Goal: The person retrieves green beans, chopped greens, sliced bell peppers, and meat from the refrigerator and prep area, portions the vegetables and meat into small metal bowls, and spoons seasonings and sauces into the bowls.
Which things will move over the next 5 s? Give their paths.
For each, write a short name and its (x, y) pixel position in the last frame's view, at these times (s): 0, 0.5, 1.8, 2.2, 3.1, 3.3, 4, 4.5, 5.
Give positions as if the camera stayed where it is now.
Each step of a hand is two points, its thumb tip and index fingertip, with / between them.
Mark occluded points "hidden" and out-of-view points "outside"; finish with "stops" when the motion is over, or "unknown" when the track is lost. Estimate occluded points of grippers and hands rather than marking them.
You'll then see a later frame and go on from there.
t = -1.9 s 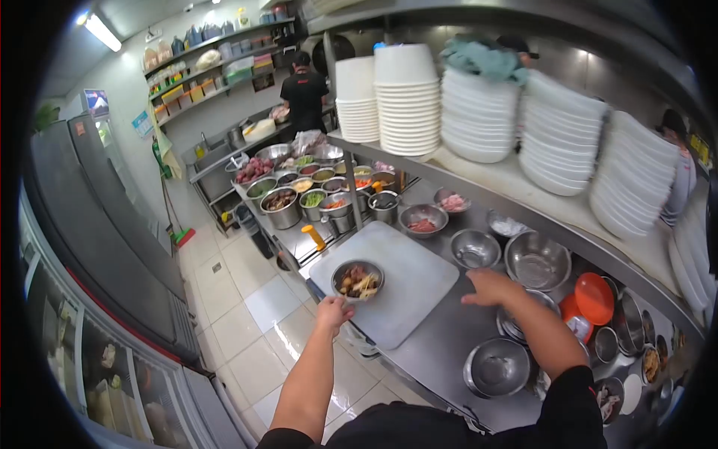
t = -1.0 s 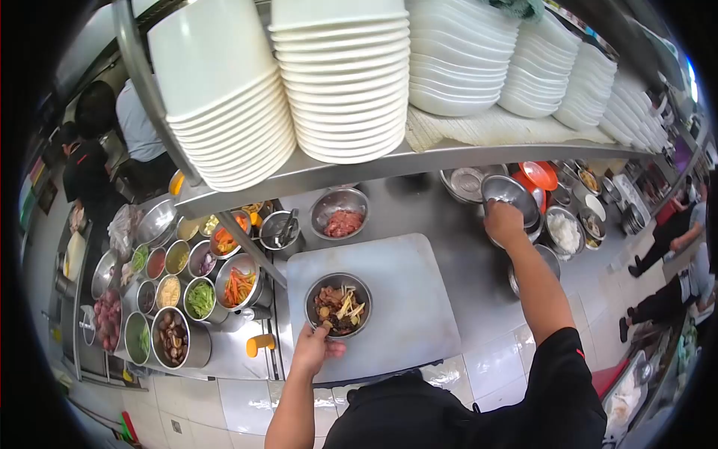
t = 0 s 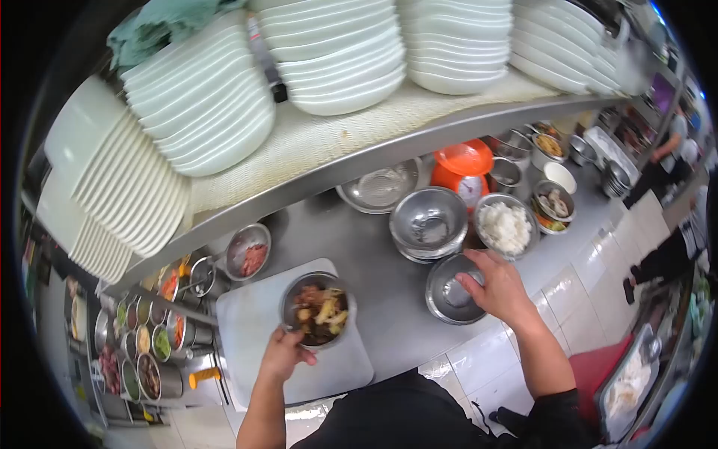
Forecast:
small metal bowl of meat and ginger: (316, 310) (229, 328) stops
small metal bowl for greens: (429, 219) (422, 223) (192, 437) (176, 413) (173, 407) (170, 408) (171, 409) (170, 411) (166, 413)
handful of chopped greens: hidden hidden hidden hidden (154, 389) (154, 406) (162, 410) (163, 415) (157, 414)
left hand: (299, 333)/(304, 325) (269, 392)/(276, 384) (186, 448)/(189, 447) (169, 423)/(173, 423) (165, 417)/(168, 415) (163, 419)/(165, 415) (164, 419)/(166, 415) (162, 421)/(164, 417) (157, 421)/(158, 416)
right hand: (461, 283)/(469, 256) (434, 217)/(430, 210) (163, 408)/(160, 395) (162, 385)/(159, 375) (145, 382)/(150, 376) (153, 410)/(155, 401) (152, 377)/(150, 367) (154, 411)/(150, 404) (153, 409)/(156, 408)

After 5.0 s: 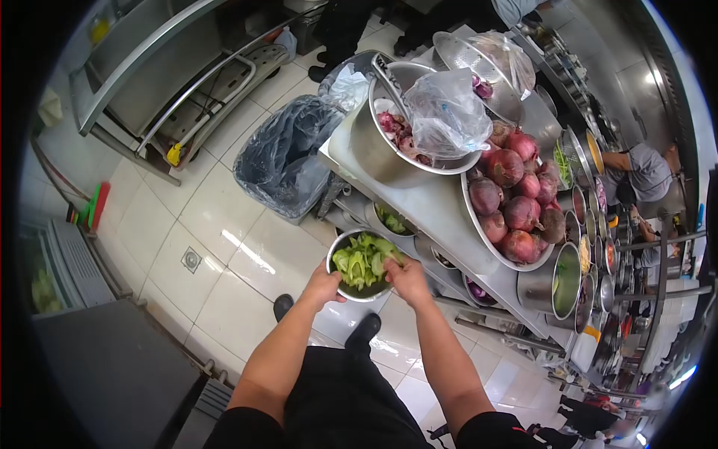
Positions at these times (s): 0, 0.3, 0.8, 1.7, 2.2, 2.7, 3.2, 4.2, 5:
small metal bowl for greens: (362, 265) (358, 268) (360, 274) (367, 287) (498, 386) (599, 372) (606, 379) (633, 343) (632, 331)
handful of chopped greens: (360, 263) (354, 267) (359, 275) (365, 288) (497, 384) (599, 371) (606, 378) (633, 343) (631, 331)
left hand: (340, 274)/(338, 258) (338, 278)/(335, 262) (339, 284)/(337, 269) (342, 289)/(339, 274) (493, 372)/(494, 361) (605, 354)/(607, 349) (618, 365)/(614, 363) (633, 337)/(632, 335) (632, 326)/(629, 324)
right hand: (385, 261)/(385, 259) (368, 257)/(376, 253) (390, 246)/(388, 248) (401, 245)/(403, 241) (539, 379)/(541, 384) (586, 411)/(589, 410) (601, 391)/(603, 387) (594, 368)/(597, 366) (595, 367)/(598, 364)

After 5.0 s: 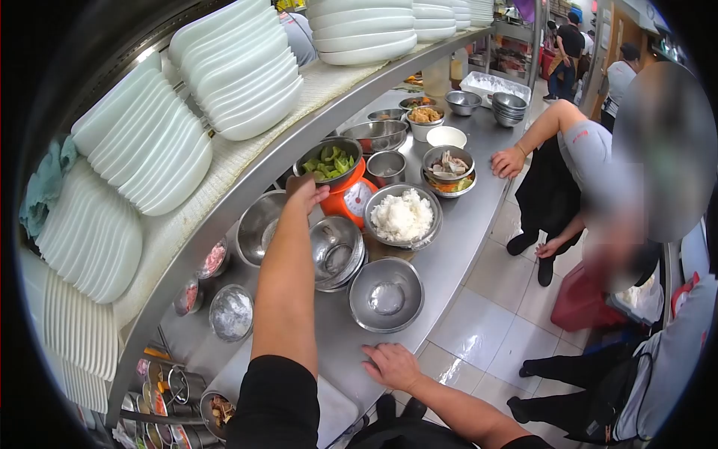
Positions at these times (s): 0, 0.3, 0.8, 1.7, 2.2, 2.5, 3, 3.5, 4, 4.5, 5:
small metal bowl for greens: (329, 164) (331, 163) (332, 165) (338, 174) (337, 178) (331, 186) (337, 187) (331, 170) (323, 163) (492, 147) (489, 146)
handful of chopped greens: (329, 165) (329, 165) (330, 167) (339, 175) (336, 178) (331, 186) (338, 187) (331, 175) (327, 168) (496, 151) (490, 148)
few green vegetable stalks: hidden hidden hidden hidden hidden hidden hidden hidden (401, 120) (503, 161) (533, 207)
left hand: (313, 174)/(315, 176) (303, 168)/(305, 180) (310, 170)/(302, 174) (309, 172)/(315, 179) (311, 171)/(313, 177) (310, 173)/(316, 177) (310, 173)/(315, 179) (309, 167)/(307, 176) (311, 164)/(312, 163) (486, 146)/(471, 140) (508, 156)/(490, 152)
right hand: (365, 365)/(366, 349) (369, 368)/(367, 350) (399, 228)/(401, 224) (322, 145)/(317, 135) (327, 141)/(320, 135) (303, 152)/(301, 146) (303, 145)/(301, 136) (346, 103)/(344, 98) (401, 121)/(406, 117) (500, 162)/(512, 151) (530, 210)/(543, 196)

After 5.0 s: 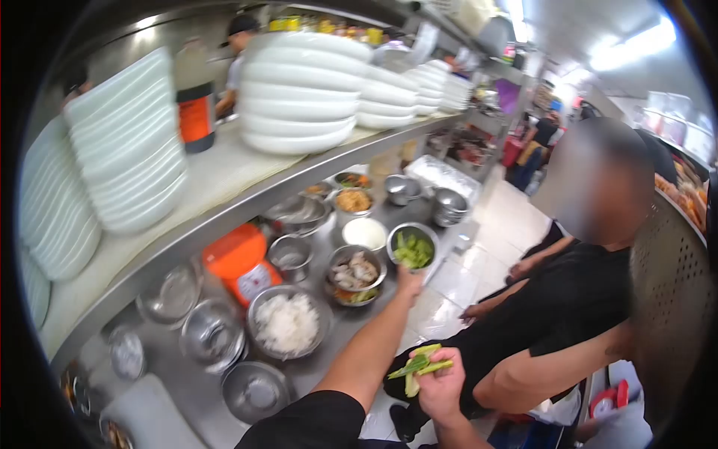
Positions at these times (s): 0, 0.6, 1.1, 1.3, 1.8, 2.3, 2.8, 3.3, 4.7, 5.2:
small metal bowl of meat and ginger: (116, 434) (116, 434) (115, 416) (133, 366) (357, 228) (382, 232) stops
small metal bowl for greens: (413, 248) (409, 219) stops
handful of chopped greens: (413, 250) (408, 220) stops
few green vegetable stalks: (418, 366) (381, 353) (339, 399) (383, 398) (408, 377) (412, 379) (322, 432) hidden hidden hidden
left hand: (426, 271)/(409, 261) (126, 418)/(116, 410) (108, 428)/(100, 416) (114, 377)/(108, 358) (338, 224)/(333, 231) (373, 217)/(354, 219) (260, 384)/(249, 352) unknown
right hand: (415, 368)/(434, 357) (373, 358)/(385, 344) (340, 404)/(348, 391) (380, 401)/(391, 391) (406, 379)/(412, 370) (412, 378)/(416, 372) (321, 435)/(325, 426) unknown

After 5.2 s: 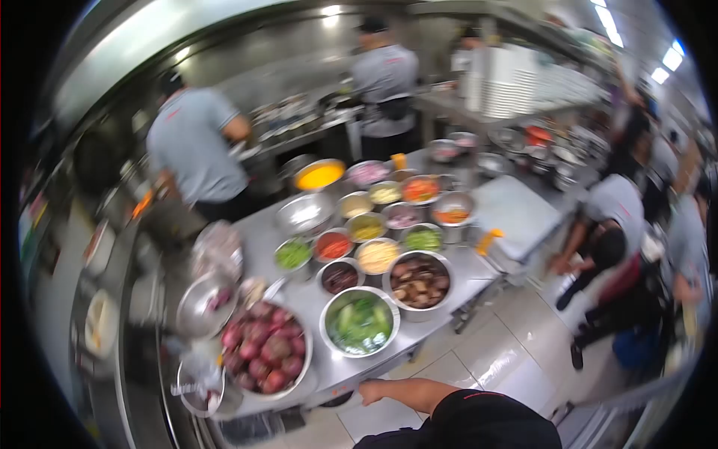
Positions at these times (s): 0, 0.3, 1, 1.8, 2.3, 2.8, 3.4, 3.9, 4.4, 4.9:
empty small metal bowl: (565, 176) (565, 176) (565, 176) (565, 176) (565, 176) (563, 175) (553, 168) (498, 199) stops
left hand: (278, 448)/(276, 446) (359, 367)/(356, 366) (522, 321)/(515, 323) (552, 210)/(544, 204) (557, 165)/(548, 162) (557, 172)/(549, 169) (548, 166)/(545, 165) (566, 223)/(562, 233) (505, 409)/(503, 418) (508, 433)/(509, 436)
right hand: (363, 403)/(370, 397) (448, 362)/(450, 358) (556, 345)/(556, 350) (583, 306)/(581, 316) (580, 249)/(579, 255) (570, 213)/(568, 208) (569, 212)/(565, 206) (569, 212)/(561, 208) (497, 215)/(492, 214) (446, 223)/(442, 214)

